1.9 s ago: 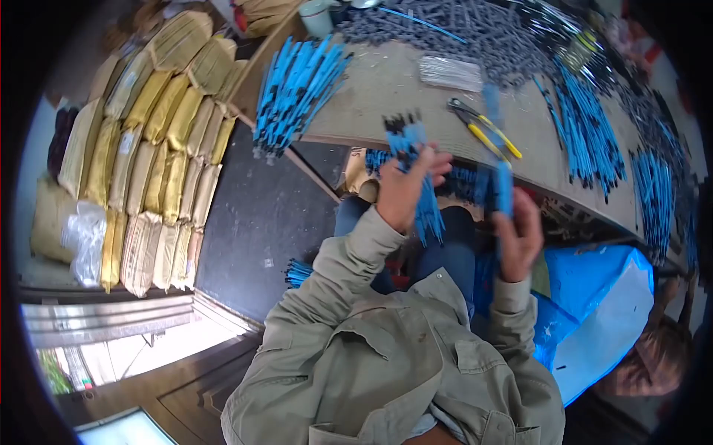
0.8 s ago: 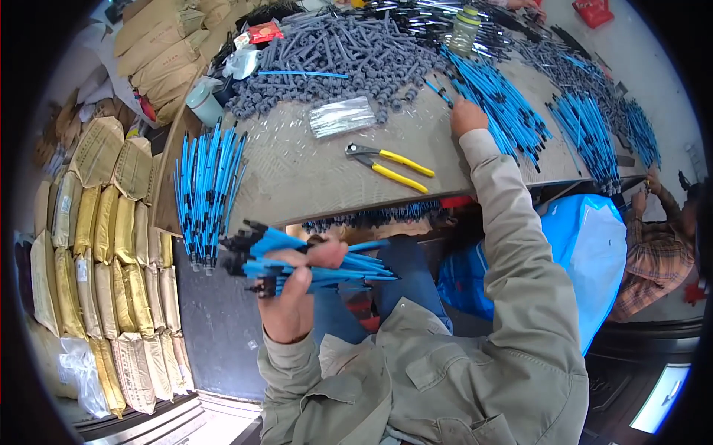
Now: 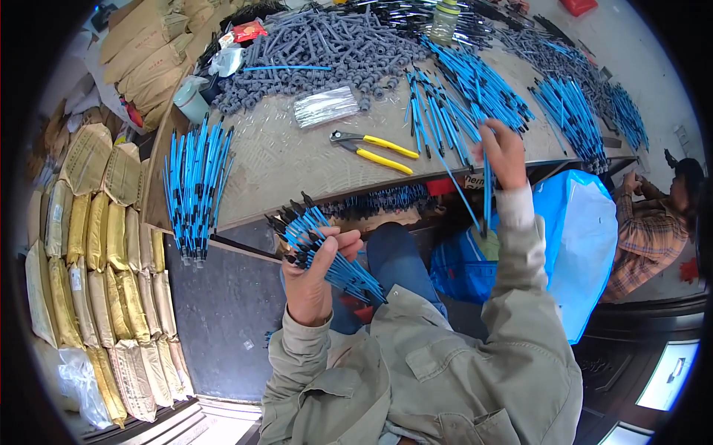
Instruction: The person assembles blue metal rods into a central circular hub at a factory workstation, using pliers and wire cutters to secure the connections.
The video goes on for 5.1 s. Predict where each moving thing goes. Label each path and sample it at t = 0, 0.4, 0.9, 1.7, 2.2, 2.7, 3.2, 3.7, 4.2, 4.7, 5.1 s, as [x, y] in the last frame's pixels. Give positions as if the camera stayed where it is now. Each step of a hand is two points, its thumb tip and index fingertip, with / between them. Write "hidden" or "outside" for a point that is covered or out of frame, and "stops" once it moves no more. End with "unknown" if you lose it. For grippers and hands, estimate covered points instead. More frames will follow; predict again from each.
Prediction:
bundle of blue umbrella ribs: [325, 250] [348, 232] [320, 244] [361, 271] [355, 255] [347, 244] [330, 241] [304, 239] [305, 291] [302, 200] [301, 190]
blue umbrella rib with black joints: [486, 172] [380, 201] [341, 214] hidden hidden hidden hidden hidden hidden hidden hidden
yellow-handled cutting pliers: [372, 149] [372, 149] [372, 149] [372, 149] [372, 149] [372, 149] [372, 149] [372, 149] [372, 149] [383, 144] [404, 134]
left hand: [329, 240]/[333, 228] [340, 207]/[346, 195] [337, 242]/[333, 221] [379, 282]/[378, 266] [374, 270]/[371, 259] [369, 256]/[365, 244] [362, 259]/[362, 242] [326, 240]/[330, 226] [316, 318]/[325, 290] [327, 225]/[328, 207] [313, 198]/[321, 187]
right hand: [482, 130]/[479, 123] [405, 239]/[396, 222] [374, 244]/[365, 224] [358, 286]/[350, 271] [356, 257]/[365, 248] [340, 240]/[336, 231] [379, 175]/[329, 141] [374, 263]/[313, 299] [356, 202]/[293, 218] [379, 155]/[367, 131] [325, 100]/[327, 99]

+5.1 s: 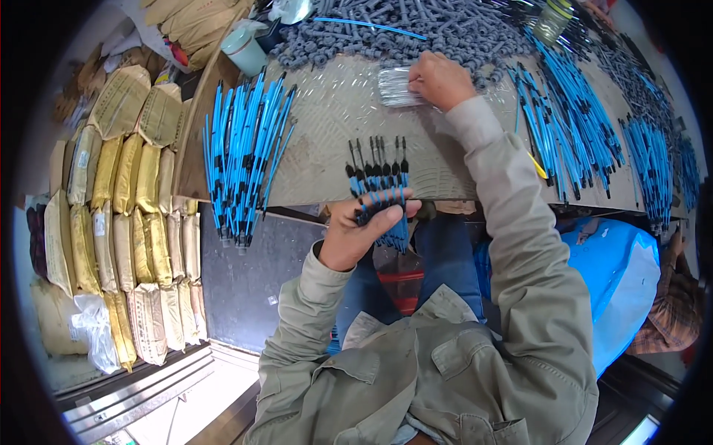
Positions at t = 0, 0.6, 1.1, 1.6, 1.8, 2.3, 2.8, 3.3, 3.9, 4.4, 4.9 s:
bundle of blue umbrella ribs: [381, 195] [376, 196] [379, 194] [378, 195] [374, 194] [376, 191] [375, 190] [374, 193] [365, 192] [352, 196] [373, 197]
thin silver wire: [410, 83] [406, 126] [399, 193] [390, 196] [389, 197] [389, 196] [390, 194] [388, 198] [381, 202] [369, 203] [371, 204]
left hand: [397, 211]/[405, 194] [383, 210]/[395, 192] [383, 215]/[394, 194] [383, 215]/[388, 191] [380, 215]/[389, 194] [381, 212]/[391, 193] [379, 210]/[389, 192] [376, 213]/[378, 194] [368, 218]/[366, 192] [337, 211]/[347, 187] [361, 216]/[382, 201]
right hand: [414, 77]/[417, 76] [434, 174]/[429, 163] [439, 198]/[417, 185] [427, 200]/[404, 190] [420, 197]/[405, 187] [414, 198]/[409, 188] [414, 194]/[408, 185] [417, 206]/[413, 191] [413, 218]/[406, 197] [409, 213]/[403, 194] [407, 212]/[402, 201]

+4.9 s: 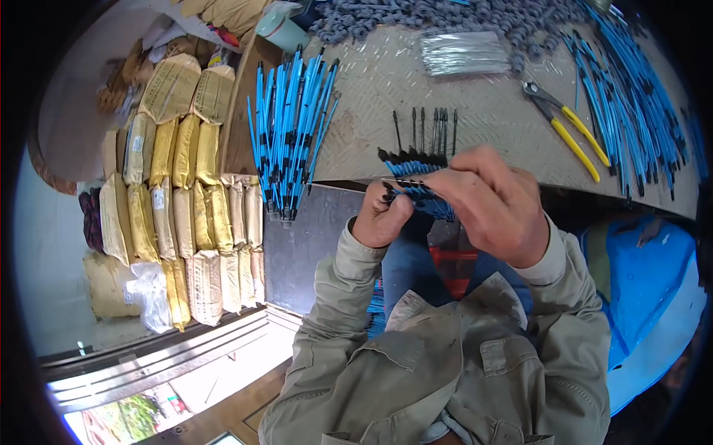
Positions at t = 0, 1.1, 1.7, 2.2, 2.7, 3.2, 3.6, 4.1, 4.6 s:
bundle of blue umbrella ribs: [417, 172] [424, 178] [424, 190] [425, 192] [424, 193] [424, 192] [424, 196] [412, 190] [428, 184]
thin silver wire: [407, 181] [398, 175] [396, 178] [394, 179] [393, 180] [397, 185] [394, 187] [391, 180] [434, 180]
left hand: [402, 193]/[428, 177] [404, 185]/[427, 188] [392, 190]/[424, 182] [394, 189]/[427, 179] [392, 190]/[423, 188] [390, 187]/[416, 192] [391, 189]/[423, 179] [436, 207]/[441, 179] [450, 204]/[454, 189]
right hand: [448, 192]/[440, 180] [456, 183]/[410, 163] [459, 186]/[410, 166] [456, 190]/[409, 170] [458, 192]/[409, 170] [454, 187]/[412, 172] [452, 191]/[407, 174] [437, 193]/[394, 165] [445, 169]/[408, 147]

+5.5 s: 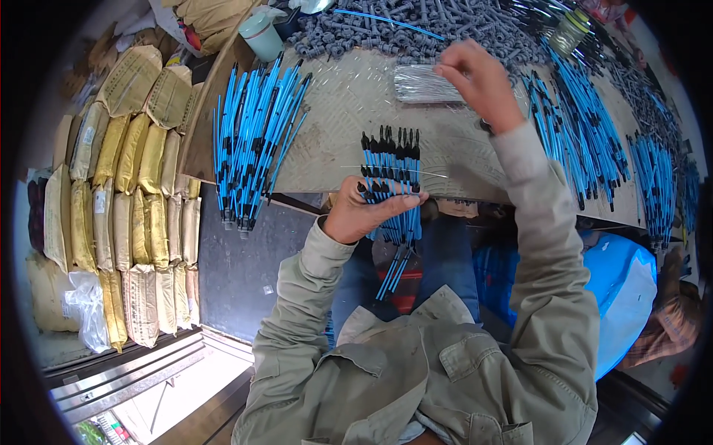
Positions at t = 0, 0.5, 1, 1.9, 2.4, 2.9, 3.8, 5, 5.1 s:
thin silver wire: [394, 170] [379, 172] [379, 175] [396, 179] [393, 179] [372, 174] stops
thin silver wire: [437, 69] [426, 144] [424, 145] [420, 154] [418, 151] [412, 156] [404, 152] stops
right hand: [444, 67]/[447, 66] [450, 154]/[443, 139] [448, 156]/[441, 146] [436, 158]/[429, 151] [428, 158]/[431, 157] [420, 163]/[406, 156] [413, 162]/[410, 151] [414, 157]/[408, 148] [413, 156]/[408, 148]

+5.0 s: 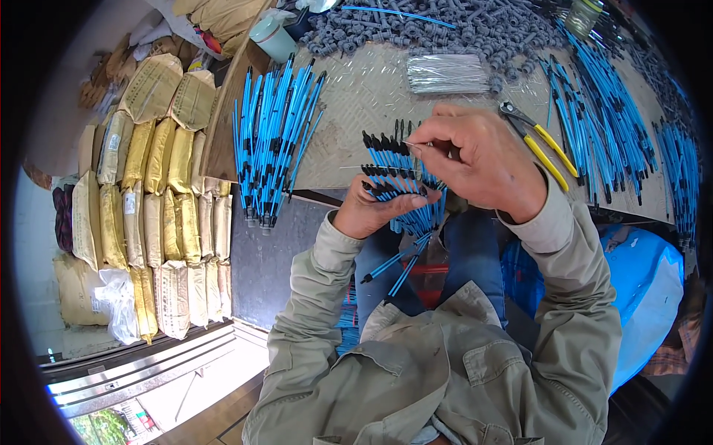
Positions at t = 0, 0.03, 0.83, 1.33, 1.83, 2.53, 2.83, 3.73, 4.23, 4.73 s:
bundle of blue umbrella ribs: [401, 180] [401, 180] [402, 184] [403, 191] [399, 188] [400, 191] [403, 192] [402, 193] [402, 193] [408, 194]
thin silver wire: [390, 168] [390, 168] [389, 174] [388, 184] [386, 181] [389, 184] [392, 188] [392, 190] [390, 190] [400, 190]
thin silver wire: [414, 144] [415, 143] [411, 149] [402, 157] [405, 151] [399, 158] [398, 158] [396, 156] [388, 154] [390, 151]
left hand: [421, 206]/[426, 193] [420, 205]/[426, 192] [422, 208]/[427, 187] [419, 210]/[421, 176] [420, 211]/[423, 179] [423, 212]/[428, 196] [421, 216]/[427, 192] [423, 218]/[428, 202] [425, 219]/[431, 202] [428, 218]/[436, 200]
right hand: [426, 151]/[419, 143] [425, 150]/[420, 142] [421, 156]/[420, 147] [407, 167]/[402, 151] [409, 161]/[406, 148] [400, 166]/[399, 151] [395, 167]/[396, 150] [402, 162]/[395, 150] [395, 163]/[394, 149] [393, 159]/[392, 146]

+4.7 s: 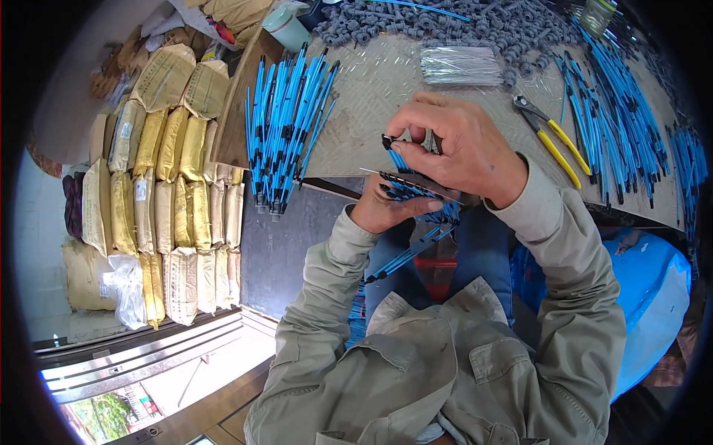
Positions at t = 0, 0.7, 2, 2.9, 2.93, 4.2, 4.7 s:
bundle of blue umbrella ribs: [417, 185] [420, 186] [441, 182] [435, 201] [434, 202] [434, 208] [435, 210]
thin silver wire: [409, 180] [414, 178] [451, 206] [436, 240] [435, 241] [444, 206] [459, 223]
thin silver wire: [399, 140] [399, 139] [472, 170] [447, 208] [447, 208] [443, 183] [450, 196]
left hand: [437, 209]/[445, 191] [441, 210]/[447, 194] [448, 215]/[461, 201] [431, 227]/[456, 218] [429, 226]/[456, 218] [390, 257]/[402, 195] [417, 229]/[453, 166]
right hand: [402, 148]/[400, 134] [406, 144]/[400, 136] [452, 186]/[429, 149] [441, 190]/[418, 155] [440, 190]/[418, 156] [441, 161]/[423, 129] [445, 149]/[427, 123]

